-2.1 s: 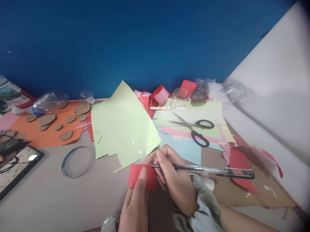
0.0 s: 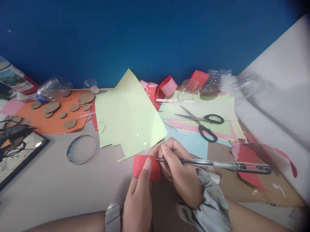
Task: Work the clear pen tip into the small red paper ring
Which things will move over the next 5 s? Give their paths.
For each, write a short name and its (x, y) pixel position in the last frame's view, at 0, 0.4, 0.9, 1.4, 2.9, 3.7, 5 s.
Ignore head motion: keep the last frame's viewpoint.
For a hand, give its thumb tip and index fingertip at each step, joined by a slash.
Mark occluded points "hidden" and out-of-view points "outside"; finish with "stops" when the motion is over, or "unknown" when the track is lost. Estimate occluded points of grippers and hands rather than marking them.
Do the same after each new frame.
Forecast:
clear pen with black grip: (214, 164) (214, 166) (213, 164) (216, 165) (214, 165) (217, 169) (220, 174)
right hand: (155, 140)/(165, 160) (154, 142)/(165, 162) (155, 143)/(165, 161) (157, 144)/(166, 162) (152, 145)/(165, 163) (152, 145)/(165, 164) (155, 147)/(166, 167)

